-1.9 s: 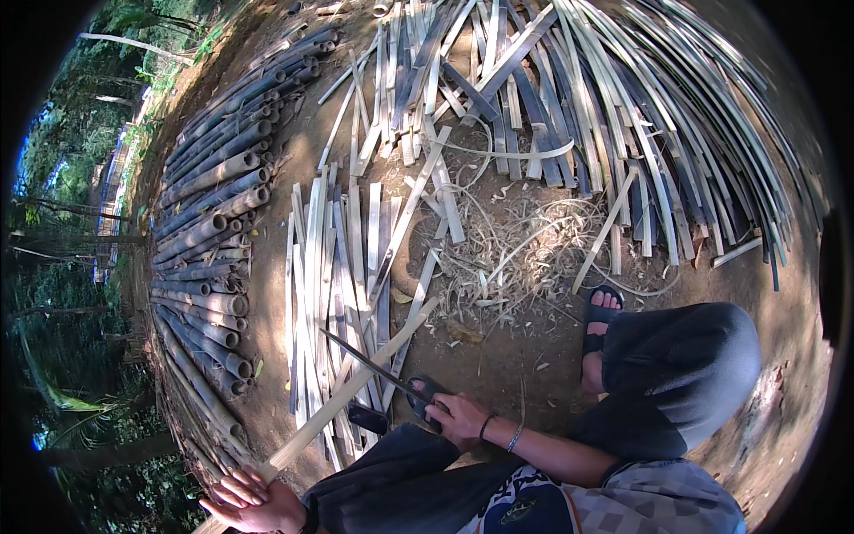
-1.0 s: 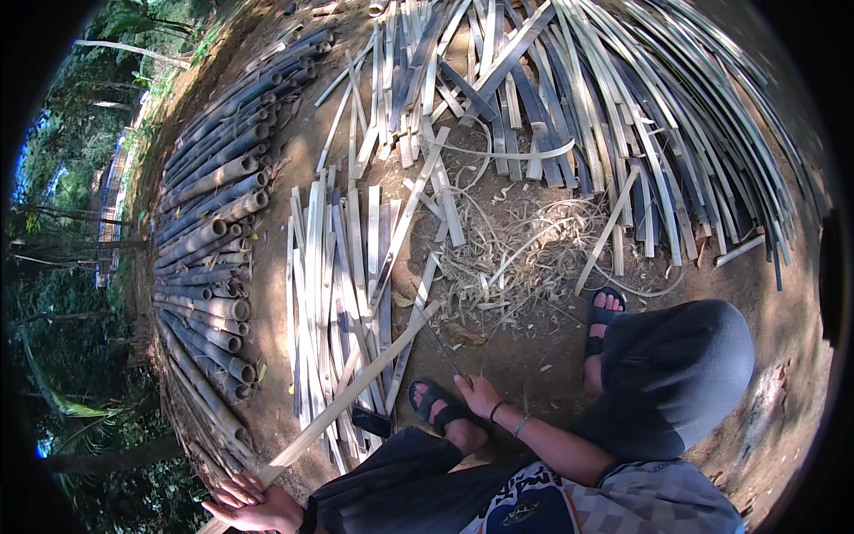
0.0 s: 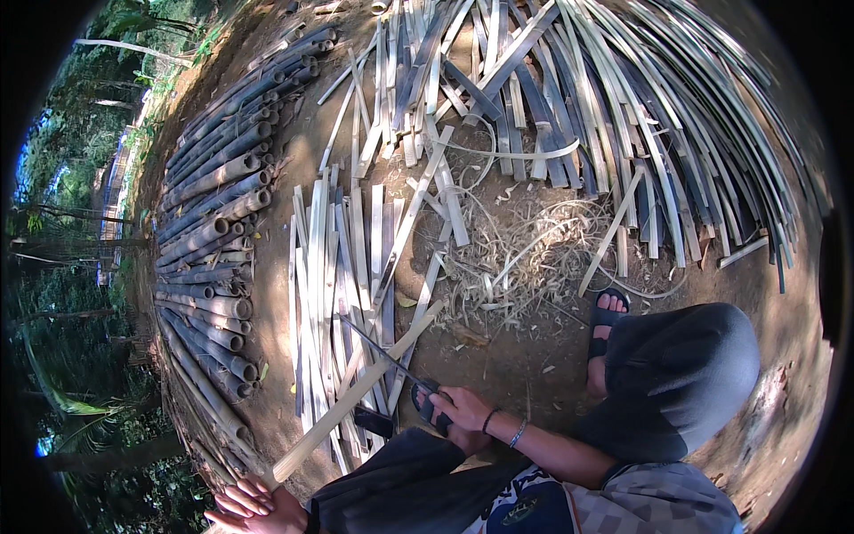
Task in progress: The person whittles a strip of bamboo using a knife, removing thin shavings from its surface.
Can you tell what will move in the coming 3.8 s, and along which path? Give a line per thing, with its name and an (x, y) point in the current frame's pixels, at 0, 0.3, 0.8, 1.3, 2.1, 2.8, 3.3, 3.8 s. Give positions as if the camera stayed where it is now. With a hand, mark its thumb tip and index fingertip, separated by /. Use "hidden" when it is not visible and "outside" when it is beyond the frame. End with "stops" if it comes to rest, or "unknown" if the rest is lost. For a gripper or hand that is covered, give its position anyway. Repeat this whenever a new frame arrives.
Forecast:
long dark-bladed knife: (399, 366) (433, 360) (418, 355) (449, 343) (460, 344) (403, 359) (442, 349) (458, 348)
right hand: (435, 393)/(443, 398) (446, 381)/(454, 392) (449, 380)/(457, 390) (458, 372)/(466, 382) (464, 373)/(472, 388) (443, 387)/(451, 394) (455, 376)/(462, 386) (460, 372)/(468, 390)

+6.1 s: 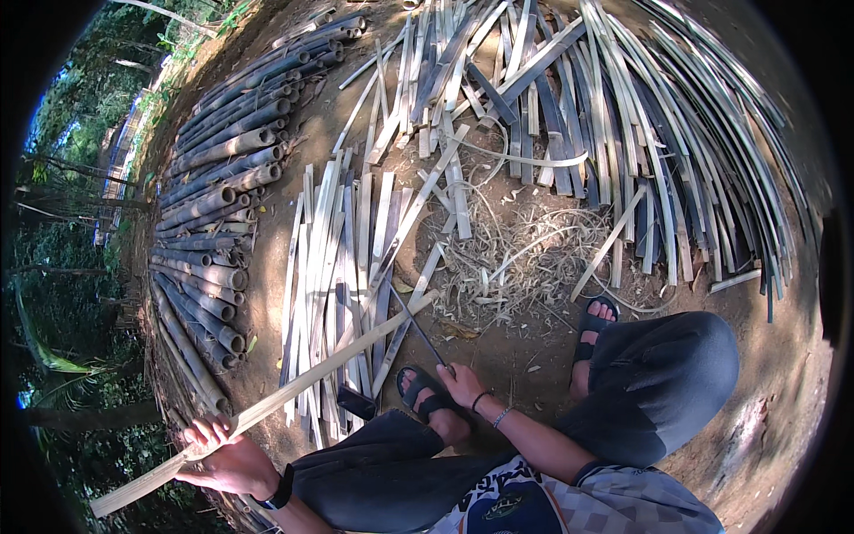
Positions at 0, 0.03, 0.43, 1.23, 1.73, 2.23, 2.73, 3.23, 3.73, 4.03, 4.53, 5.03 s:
long pale bamboo strip: (272, 402) (270, 403) (249, 415) (215, 414) (212, 419) (216, 435) (215, 438) (217, 436) (218, 438) (224, 435) stops
long dark-bladed knife: (426, 338) (437, 339) (435, 329) (435, 339) (437, 323) (452, 357) (462, 349) (451, 345) (451, 341) (450, 335) (448, 335) (458, 337)
left hand: (175, 469)/(200, 443) (175, 469)/(200, 442) (177, 471)/(201, 441) (173, 444)/(194, 420) (174, 447)/(193, 421) (179, 463)/(202, 438) (179, 466)/(207, 442) stops
right hand: (440, 366)/(450, 377) (446, 363)/(454, 376) (452, 355)/(458, 371) (443, 362)/(454, 371) (449, 351)/(456, 368) (470, 373)/(471, 398) (476, 358)/(474, 382) (464, 366)/(469, 387) (461, 363)/(467, 383) (465, 358)/(470, 380) stops

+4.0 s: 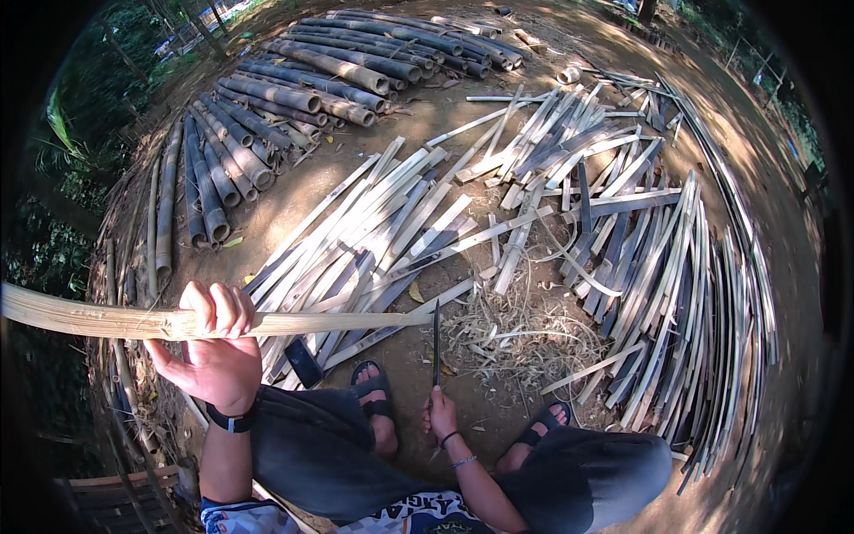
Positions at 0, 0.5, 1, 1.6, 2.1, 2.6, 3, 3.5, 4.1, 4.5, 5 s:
long pale bamboo strip: (231, 324) (234, 320) (235, 321) (245, 326) (270, 328) (268, 325) (274, 323) (267, 325) (277, 322) (282, 320) (275, 323)
long dark-bladed knife: (435, 360) (432, 359) (438, 365) (388, 361) (426, 353) (426, 353) (428, 352) (383, 348) (406, 348) (429, 352) (419, 348)
right hand: (436, 387)/(427, 407) (436, 387)/(427, 406) (437, 387)/(430, 408) (406, 391)/(405, 405) (422, 380)/(416, 398) (421, 380)/(412, 399) (422, 377)/(414, 395) (393, 378)/(387, 386) (411, 374)/(406, 391) stops

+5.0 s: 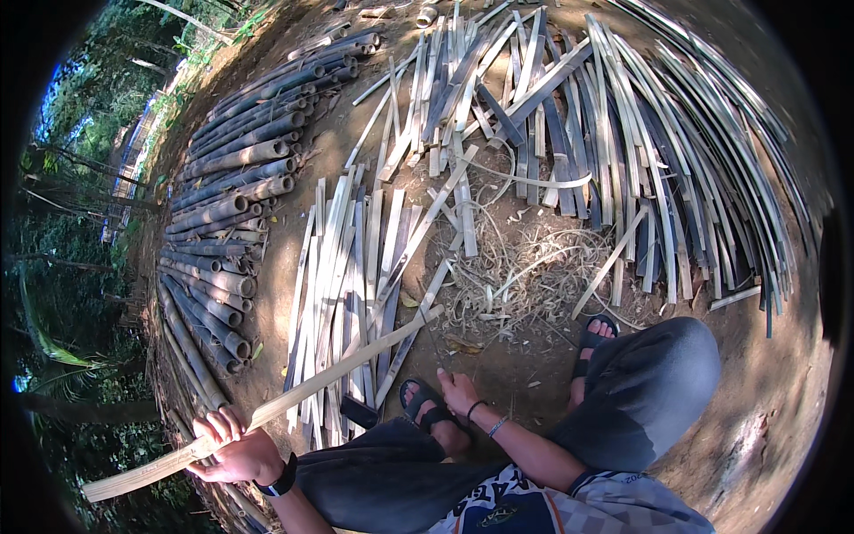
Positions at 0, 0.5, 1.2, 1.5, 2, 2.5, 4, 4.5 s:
long dark-bladed knife: (434, 347) (408, 350) (439, 344) (412, 350) (451, 345) (439, 341) (451, 342) (455, 295)
right hand: (440, 371)/(448, 389) (429, 377)/(439, 390) (442, 371)/(448, 385) (432, 376)/(438, 386) (450, 368)/(457, 382) (444, 370)/(452, 381) (453, 370)/(460, 389) (441, 330)/(453, 328)

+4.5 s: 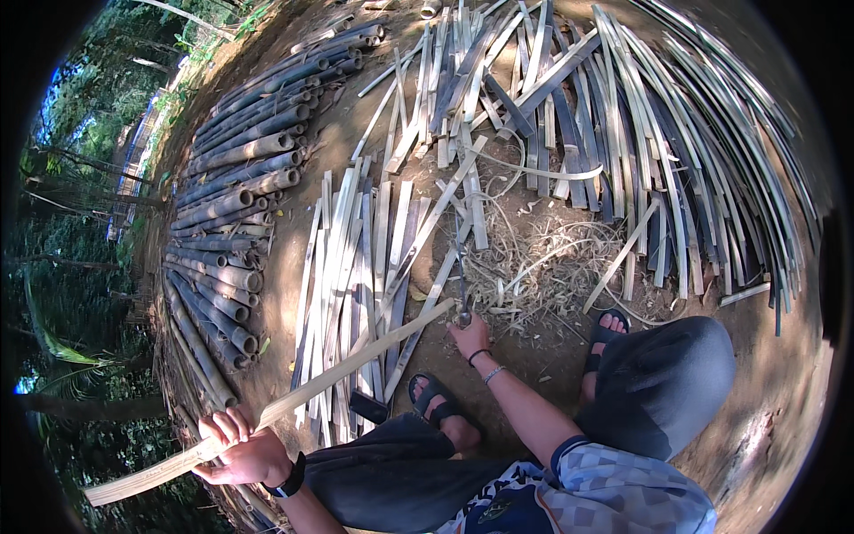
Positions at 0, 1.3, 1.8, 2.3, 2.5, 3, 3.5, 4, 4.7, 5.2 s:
long pale bamboo strip: (280, 407) (289, 400) (284, 406) (267, 432) (269, 444) (273, 450) (273, 450) (273, 453) (261, 452) (265, 453)
long dark-bladed knife: (463, 290) (453, 272) (459, 276) (477, 242) (500, 200) (527, 190) (524, 188) (520, 189) (532, 189) (511, 194)
left hand: (190, 463)/(222, 443) (184, 453)/(214, 440) (186, 461)/(217, 447) (188, 511)/(208, 495) (195, 513)/(214, 499) (195, 505)/(216, 494) (196, 502)/(217, 492) (195, 501)/(217, 492) (195, 510)/(214, 497) (195, 509)/(215, 495)
right hand: (449, 326)/(461, 324) (455, 314)/(460, 309) (458, 319)/(467, 313) (476, 297)/(489, 286) (489, 268)/(500, 261) (514, 268)/(523, 269) (510, 268)/(516, 271) (511, 276)/(514, 276) (527, 277)/(535, 277) (505, 276)/(507, 278)

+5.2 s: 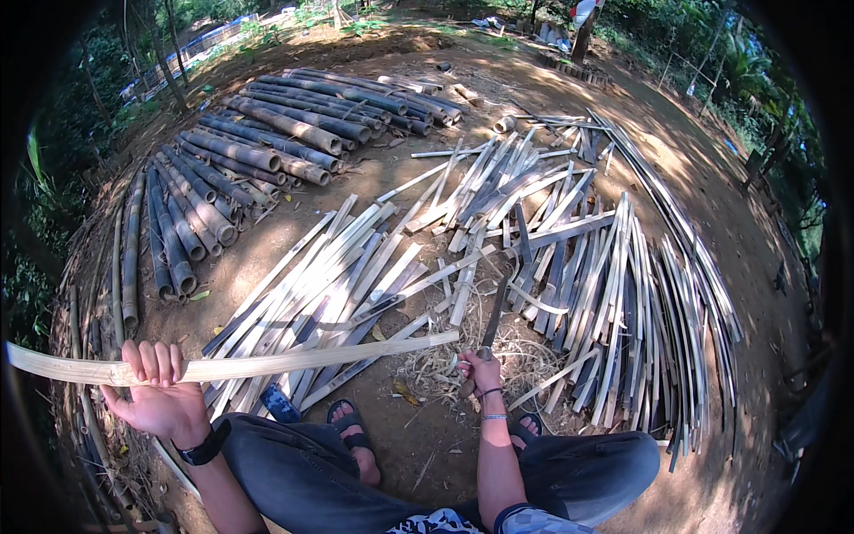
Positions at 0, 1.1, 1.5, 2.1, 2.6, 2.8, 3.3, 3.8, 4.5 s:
long pale bamboo strip: (236, 367) (239, 371) (231, 375) (227, 353) (237, 344) (235, 346) (245, 346) (247, 336) (266, 344)
long dark-bladed knife: (504, 294) (510, 300) (469, 324) (422, 415) (412, 411) (397, 407) (408, 410) (371, 388) (355, 384)
left hand: (101, 374)/(139, 376) (102, 369)/(142, 375) (119, 398)/(171, 397) (114, 330)/(166, 344) (116, 309)/(167, 347) (114, 308)/(164, 348) (123, 311)/(164, 345) (126, 310)/(181, 326) (134, 338)/(204, 345)
right hand: (468, 351)/(467, 354) (469, 358)/(473, 362) (457, 351)/(459, 361) (416, 430)/(428, 443) (411, 427)/(412, 442) (406, 430)/(407, 446) (409, 427)/(408, 443) (386, 428)/(387, 440) (378, 426)/(374, 435)

